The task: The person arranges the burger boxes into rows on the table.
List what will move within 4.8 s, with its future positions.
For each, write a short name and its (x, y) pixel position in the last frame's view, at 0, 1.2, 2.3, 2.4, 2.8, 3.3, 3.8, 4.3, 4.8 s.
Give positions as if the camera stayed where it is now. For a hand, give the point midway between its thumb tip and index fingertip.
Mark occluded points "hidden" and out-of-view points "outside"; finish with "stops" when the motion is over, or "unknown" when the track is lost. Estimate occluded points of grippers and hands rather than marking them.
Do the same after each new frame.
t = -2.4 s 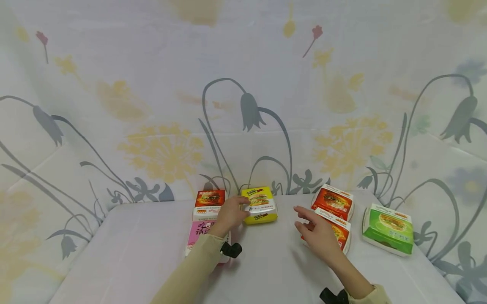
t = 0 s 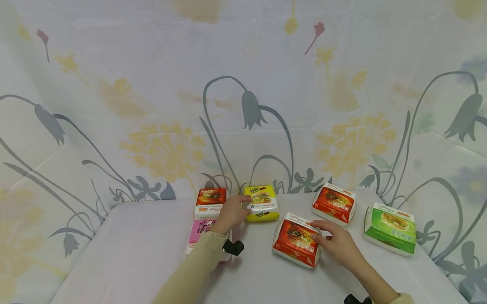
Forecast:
red and white burger box: (298, 241) (275, 244) (271, 244) (270, 245) (269, 244) (269, 244) (271, 246) stops
left hand: (255, 206) (256, 208) (263, 238) (262, 237) (258, 233) (262, 234) (265, 234) (268, 234) (263, 238)
right hand: (311, 229) (288, 230) (284, 230) (285, 230) (289, 234) (290, 232) (283, 227) (280, 229) (280, 230)

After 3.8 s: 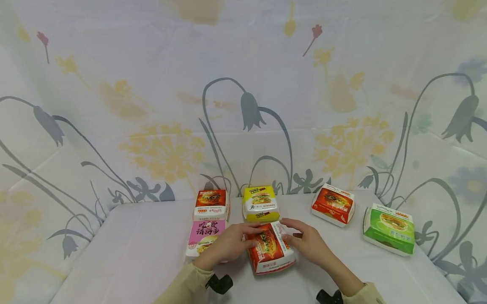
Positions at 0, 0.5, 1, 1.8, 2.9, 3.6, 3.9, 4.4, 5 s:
left hand: (265, 235) (267, 235) (263, 239) (262, 246) (264, 238) (271, 236) stops
right hand: (282, 227) (280, 229) (280, 231) (283, 234) (286, 238) (281, 236) (281, 238) (298, 226) (337, 202)

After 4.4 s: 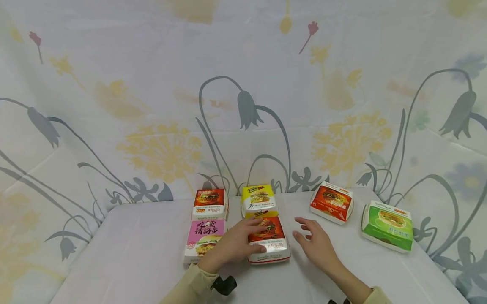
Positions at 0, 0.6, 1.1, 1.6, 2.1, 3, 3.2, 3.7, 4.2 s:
red and white burger box: (331, 203) (331, 203) (331, 203) (326, 202) (318, 202) (317, 203) (317, 203) stops
right hand: (296, 224) (336, 200) (343, 198) (339, 202) (332, 202) (331, 201) (331, 202) (327, 203) (332, 203)

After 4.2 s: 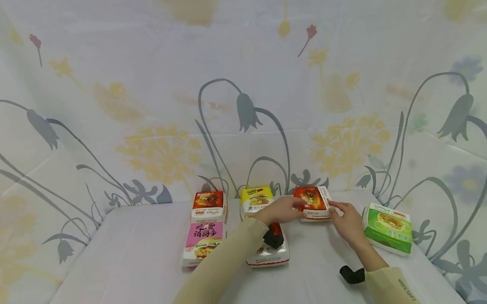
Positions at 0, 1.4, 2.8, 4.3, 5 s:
right hand: (332, 205) (326, 207) (323, 209) (361, 206) (392, 215)

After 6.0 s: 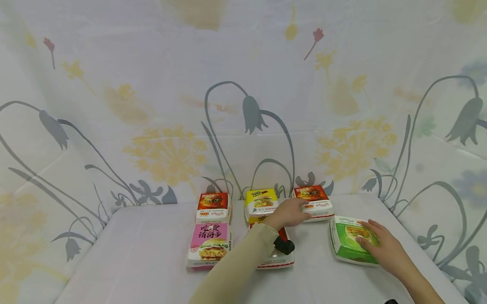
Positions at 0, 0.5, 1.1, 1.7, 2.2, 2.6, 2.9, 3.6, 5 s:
green burger box: (356, 241) (336, 243) (333, 244) (334, 244) (334, 243) (333, 243) (333, 245) stops
left hand: (313, 210) (313, 210) (314, 214) (321, 236) (321, 236) (320, 235) (318, 235) (317, 242) (318, 234)
right hand: (358, 229) (338, 232) (336, 231) (336, 231) (339, 223) (336, 225) (336, 228) (344, 234) (337, 236)

